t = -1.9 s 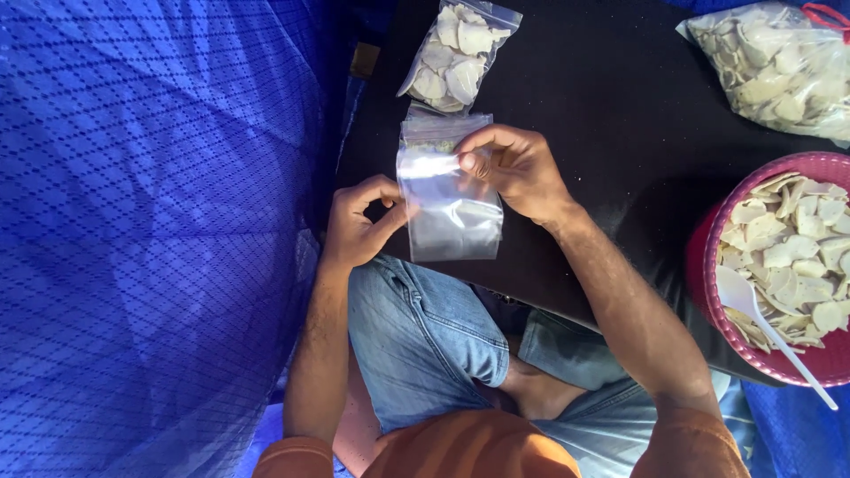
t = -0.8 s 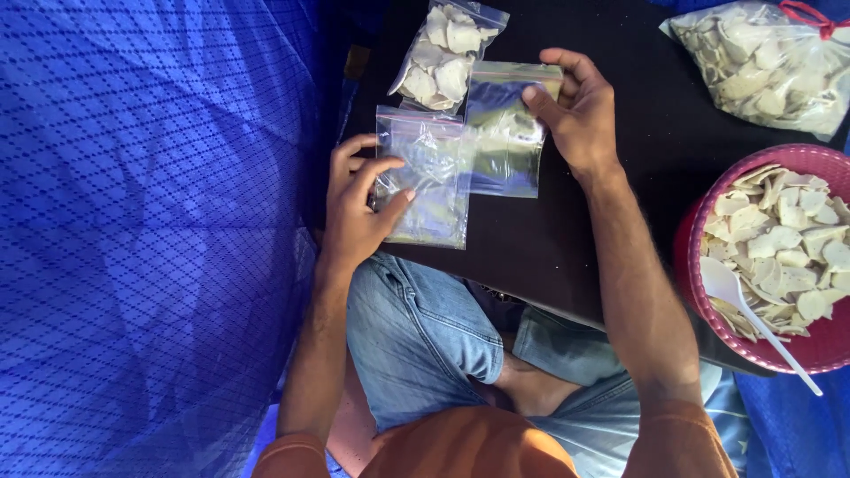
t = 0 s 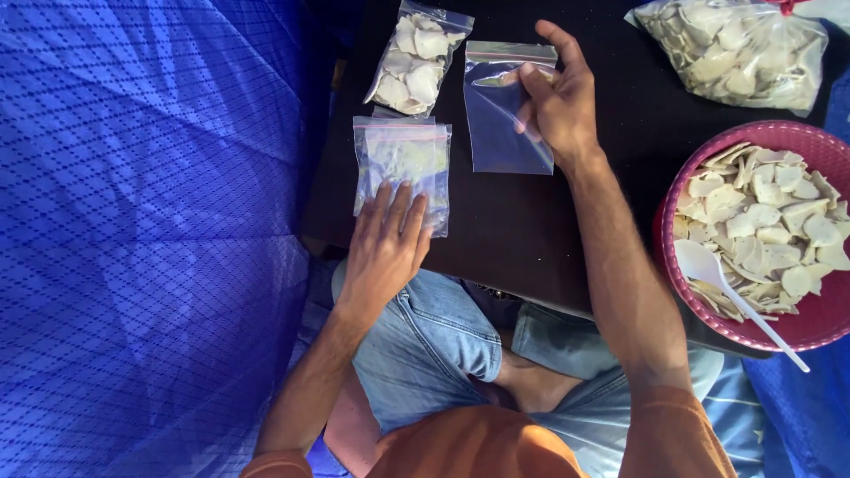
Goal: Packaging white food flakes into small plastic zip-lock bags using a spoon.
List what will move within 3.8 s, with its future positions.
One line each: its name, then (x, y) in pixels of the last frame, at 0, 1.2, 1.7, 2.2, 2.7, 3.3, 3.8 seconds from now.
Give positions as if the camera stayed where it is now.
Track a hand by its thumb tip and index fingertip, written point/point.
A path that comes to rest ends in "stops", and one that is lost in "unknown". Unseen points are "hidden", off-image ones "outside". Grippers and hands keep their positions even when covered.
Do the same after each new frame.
stack of empty clear zip-lock bags: (402, 173) (310, 147) (295, 147) (293, 146) (324, 152) (352, 178) (305, 159)
clear zip-lock bag: (510, 109) (409, 169) (405, 179) (392, 180) (401, 189) (402, 204) (402, 204)
clear zip-lock bag: hidden hidden hidden hidden hidden (408, 179) (449, 161)
left hand: (427, 227)/(421, 195) (267, 192)/(259, 168) (258, 196)/(246, 178) (247, 206)/(234, 181) (279, 216)/(256, 191) (317, 210)/(320, 197) (262, 210)/(253, 194)
right hand: (525, 69)/(544, 27) (444, 142)/(425, 127) (441, 156)/(425, 143) (437, 163)/(417, 118) (418, 150)/(432, 103) (440, 136)/(442, 120) (499, 137)/(477, 152)

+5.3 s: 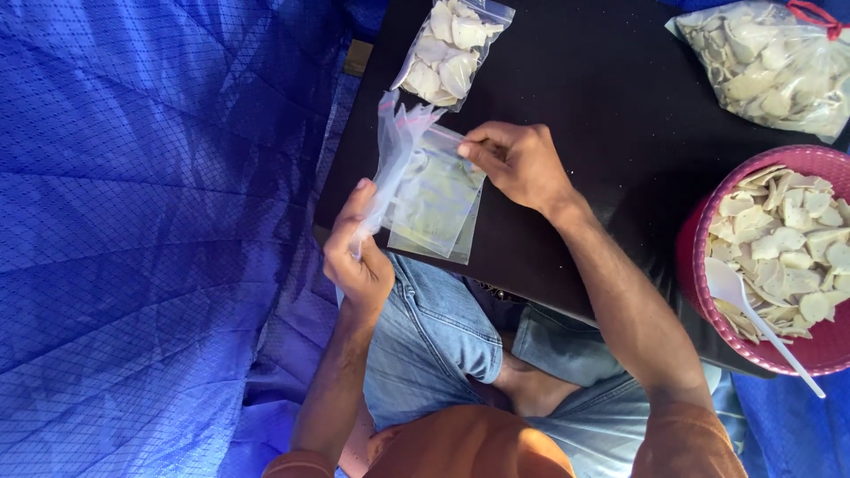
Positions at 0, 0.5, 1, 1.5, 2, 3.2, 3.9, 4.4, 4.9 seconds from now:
stack of empty clear zip-lock bags: (392, 166) (432, 174) (437, 175) (416, 174) (415, 173) (438, 190) (427, 170) (430, 155) (418, 154)
clear zip-lock bag: hidden hidden (441, 167) (417, 147) (412, 109) (526, 108) (535, 107) (540, 113) (519, 125)
left hand: (360, 226)/(363, 216) (430, 226)/(435, 218) (446, 237)/(447, 219) (417, 213)/(411, 210) (443, 230)/(394, 188) (455, 253)/(420, 202) (458, 236)/(445, 196) (484, 169)/(490, 168) (469, 185)/(481, 184)
right hand: (465, 147)/(462, 151) (491, 125)/(473, 110) (472, 137)/(466, 117) (475, 120)/(475, 121) (493, 106)/(494, 108) (606, 79)/(601, 101) (615, 77)/(613, 102) (618, 72)/(620, 96) (601, 62)/(593, 84)

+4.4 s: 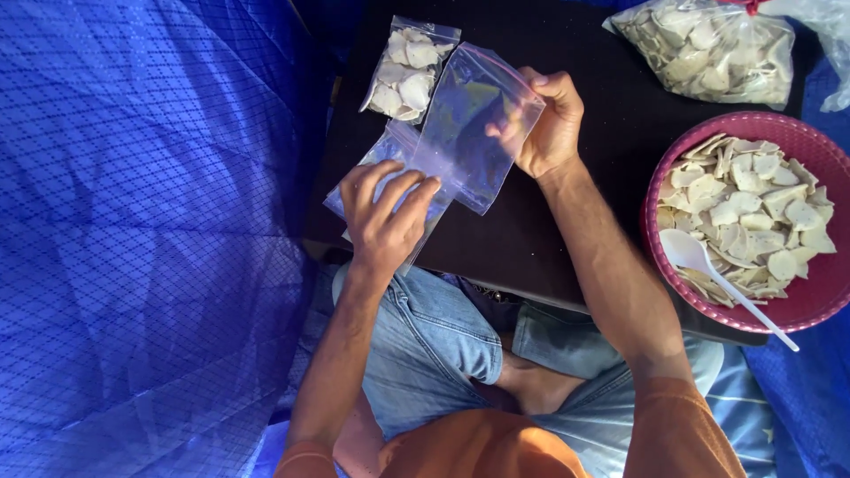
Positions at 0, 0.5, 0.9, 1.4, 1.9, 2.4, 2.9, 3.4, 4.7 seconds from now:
clear zip-lock bag: (478, 126) (460, 140) (454, 145) (477, 170) (530, 241) (572, 210) (577, 218) (595, 223) (583, 205)
left hand: (432, 184)/(436, 182) (425, 200)/(433, 197) (430, 212)/(429, 199) (419, 205)/(399, 171) (473, 231)/(490, 170) (570, 280)/(576, 257) (558, 268)/(558, 259) (559, 266)/(561, 258) (555, 254)/(576, 251)
right hand: (538, 80)/(544, 100) (520, 74)/(517, 94) (505, 66)/(499, 90) (533, 184)/(547, 162) (568, 280)/(564, 271) (562, 263)/(558, 259) (562, 274)/(558, 273) (568, 276)/(561, 276) (584, 257)/(609, 234)

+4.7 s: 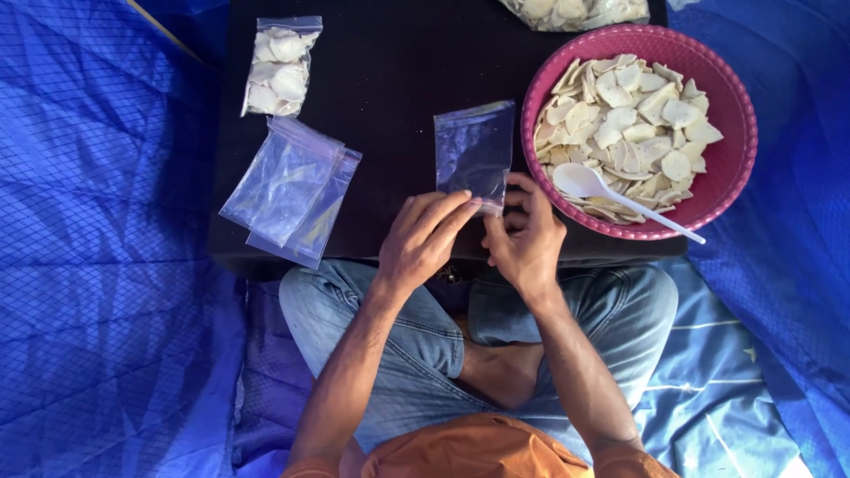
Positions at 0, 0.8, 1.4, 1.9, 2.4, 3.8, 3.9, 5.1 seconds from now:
clear zip-lock bag: (474, 155) (459, 108) (457, 140) (447, 185) (428, 176) (417, 200) (409, 196) (412, 221)
white plastic spoon: (615, 197) (615, 197) (615, 197) (615, 197) (615, 197) (638, 172) (628, 186) (438, 263)
left hand: (460, 212)/(477, 203) (457, 206)/(463, 189) (455, 167)/(464, 169) (431, 215)/(431, 218) (439, 224)/(443, 221) (391, 240)/(382, 235) (389, 242)/(376, 240) (445, 271)/(439, 278)
right hand: (493, 208)/(510, 178) (483, 202)/(489, 179) (477, 221)/(474, 185) (455, 217)/(457, 218) (453, 233)/(436, 221) (668, 204)/(676, 198) (672, 223)/(669, 213) (460, 281)/(465, 277)

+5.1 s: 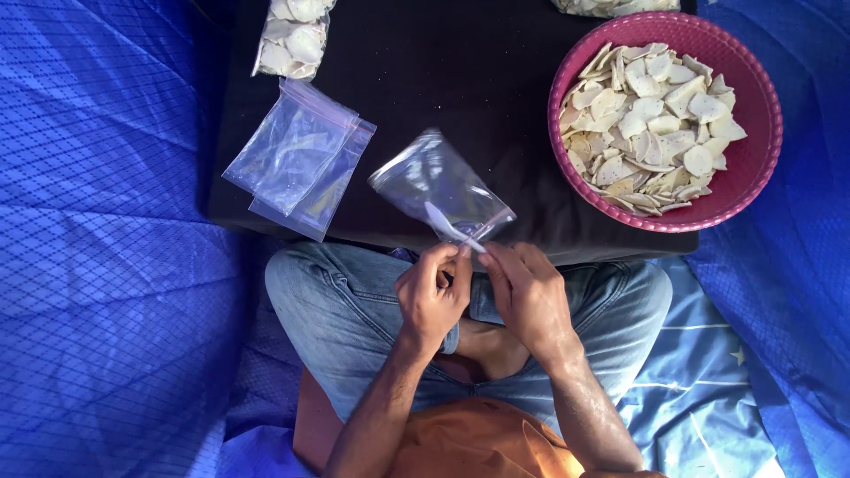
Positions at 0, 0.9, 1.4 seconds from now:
clear zip-lock bag: (438, 189) (455, 167) (451, 151)
white plastic spoon: (458, 235) (503, 237) (685, 186)
left hand: (465, 244)/(460, 251) (452, 225)/(462, 214) (453, 217)/(452, 191)
right hand: (480, 255)/(484, 251) (524, 258)/(524, 247) (717, 217)/(714, 199)

